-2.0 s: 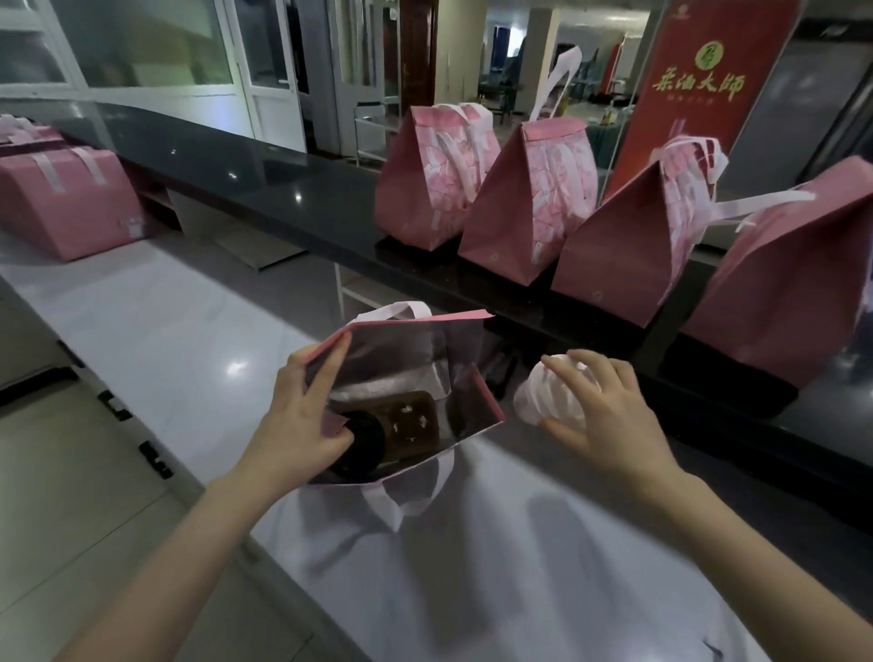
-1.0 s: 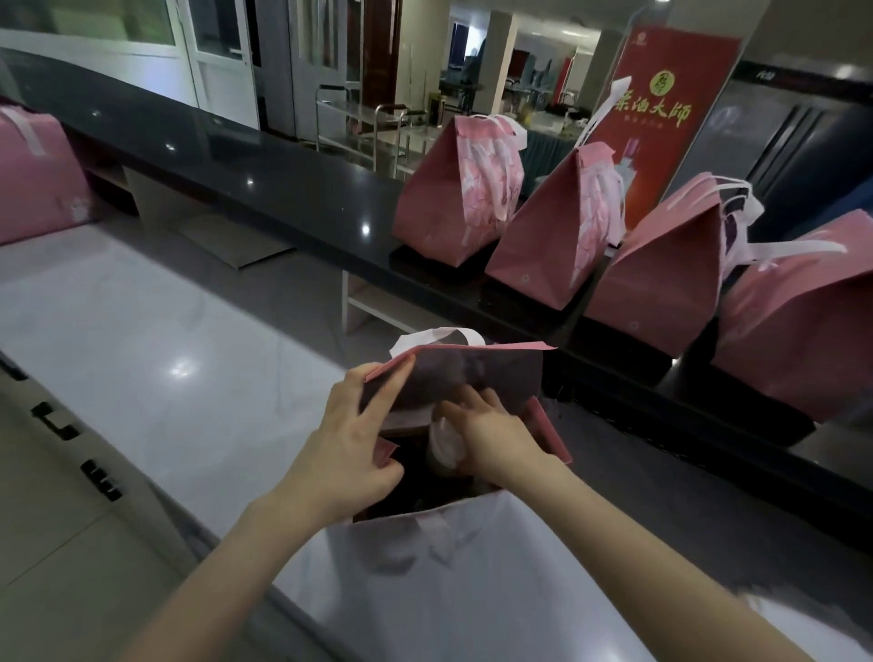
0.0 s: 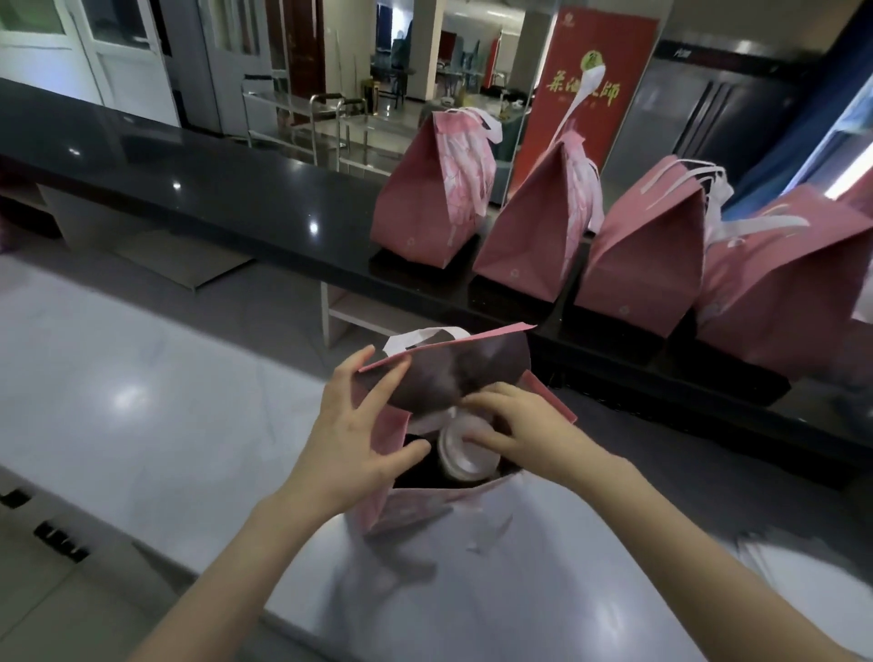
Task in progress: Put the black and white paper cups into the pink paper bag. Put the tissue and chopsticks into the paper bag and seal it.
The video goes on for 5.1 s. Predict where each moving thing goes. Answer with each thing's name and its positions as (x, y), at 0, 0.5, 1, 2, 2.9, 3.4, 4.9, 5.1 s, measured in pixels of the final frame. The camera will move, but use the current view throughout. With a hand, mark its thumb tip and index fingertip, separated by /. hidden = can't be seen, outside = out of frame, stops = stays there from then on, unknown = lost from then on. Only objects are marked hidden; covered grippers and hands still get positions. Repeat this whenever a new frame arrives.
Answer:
pink paper bag with white handles: (436, 437) (442, 459) (481, 472) (405, 439) stops
white tissue: hidden hidden hidden (859, 611) (830, 570) (702, 494) (522, 467) (522, 467)
left hand: (425, 446)/(409, 359) (410, 460)/(417, 386) (446, 465)/(490, 409) (866, 633)/(851, 598) (838, 551)/(831, 547) (729, 471)/(688, 468) (743, 468)/(718, 430) (868, 532)/outside
right hand: (460, 436)/(453, 402) (551, 457)/(543, 458) (610, 474)/(602, 465) outside/(871, 592) (857, 561)/(854, 557) (709, 483)/(702, 475) (751, 472)/(732, 457) outside

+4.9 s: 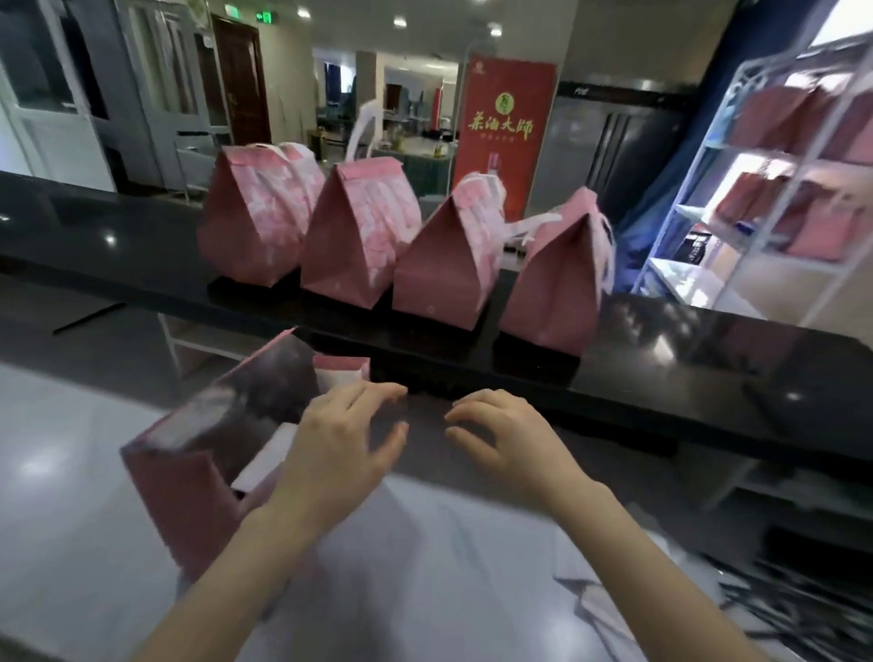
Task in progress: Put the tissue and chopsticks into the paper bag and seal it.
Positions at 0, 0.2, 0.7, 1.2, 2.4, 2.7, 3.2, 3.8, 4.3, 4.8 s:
pink paper bag with white handles: (239, 450) (239, 450) (239, 450) (239, 450) (239, 450) (239, 450) (295, 486) (290, 487) (304, 473) (311, 472)
wrapped black chopsticks: hidden hidden outside outside (650, 505) (446, 448) (223, 421) (238, 450) hidden hidden
left hand: (401, 422)/(400, 393) (561, 474)/(567, 450) (766, 636)/(754, 598) (731, 656)/(732, 653) (621, 506)/(629, 498) (423, 450)/(421, 444) (227, 459)/(194, 405) (196, 465)/(197, 398) (160, 443)/(191, 367) (195, 405)/(208, 331)
right hand: (450, 431)/(447, 422) (611, 485)/(600, 473) outside/(781, 610) outside (683, 515)/(665, 499) (484, 450)/(463, 440) (270, 398)/(246, 397) (280, 414)/(266, 401) (314, 436)/(275, 343) (270, 423)/(287, 341)

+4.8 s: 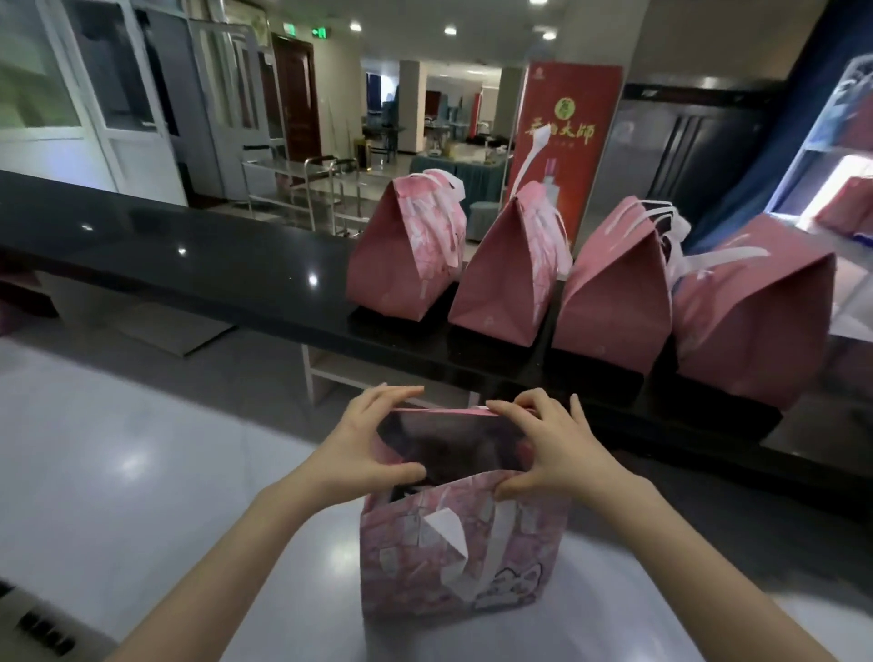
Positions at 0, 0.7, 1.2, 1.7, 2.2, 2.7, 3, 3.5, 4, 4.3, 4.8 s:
pink paper bag with white handles: (457, 516) (460, 525) (457, 529) (454, 524) (455, 526) (456, 528) (457, 528) (455, 529) (453, 526) (419, 511) (388, 494)
left hand: (423, 471)/(425, 387) (389, 469)/(411, 453) (395, 464)/(409, 459) (401, 471)/(409, 455) (400, 463)/(399, 456) (444, 460)/(439, 455) (442, 459)/(440, 457) (461, 457)/(453, 455) (382, 472)/(380, 466) (345, 487)/(338, 487) (333, 577)/(321, 519)
right hand: (492, 491)/(490, 395) (513, 478)/(511, 443) (532, 481)/(530, 467) (552, 476)/(544, 469) (555, 470)/(553, 467) (519, 468)/(510, 456) (517, 465)/(509, 459) (484, 460)/(485, 457) (539, 467)/(535, 468) (484, 462)/(492, 414) (381, 602)/(404, 518)

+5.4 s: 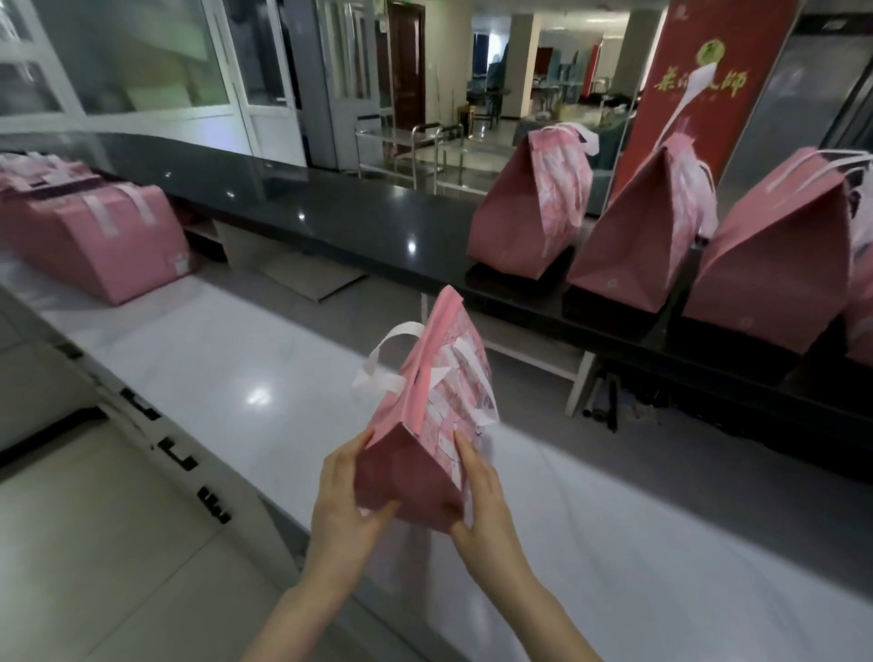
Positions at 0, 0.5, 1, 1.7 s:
pink paper bag with white handles: (426, 416) (336, 224) (375, 196) (433, 179)
left hand: (400, 501)/(370, 429) (323, 293)/(281, 228) (361, 235)/(339, 178) (414, 222)/(401, 166)
right hand: (456, 517)/(454, 432) (359, 310)/(365, 228) (391, 248)/(408, 187) (445, 223)/(458, 171)

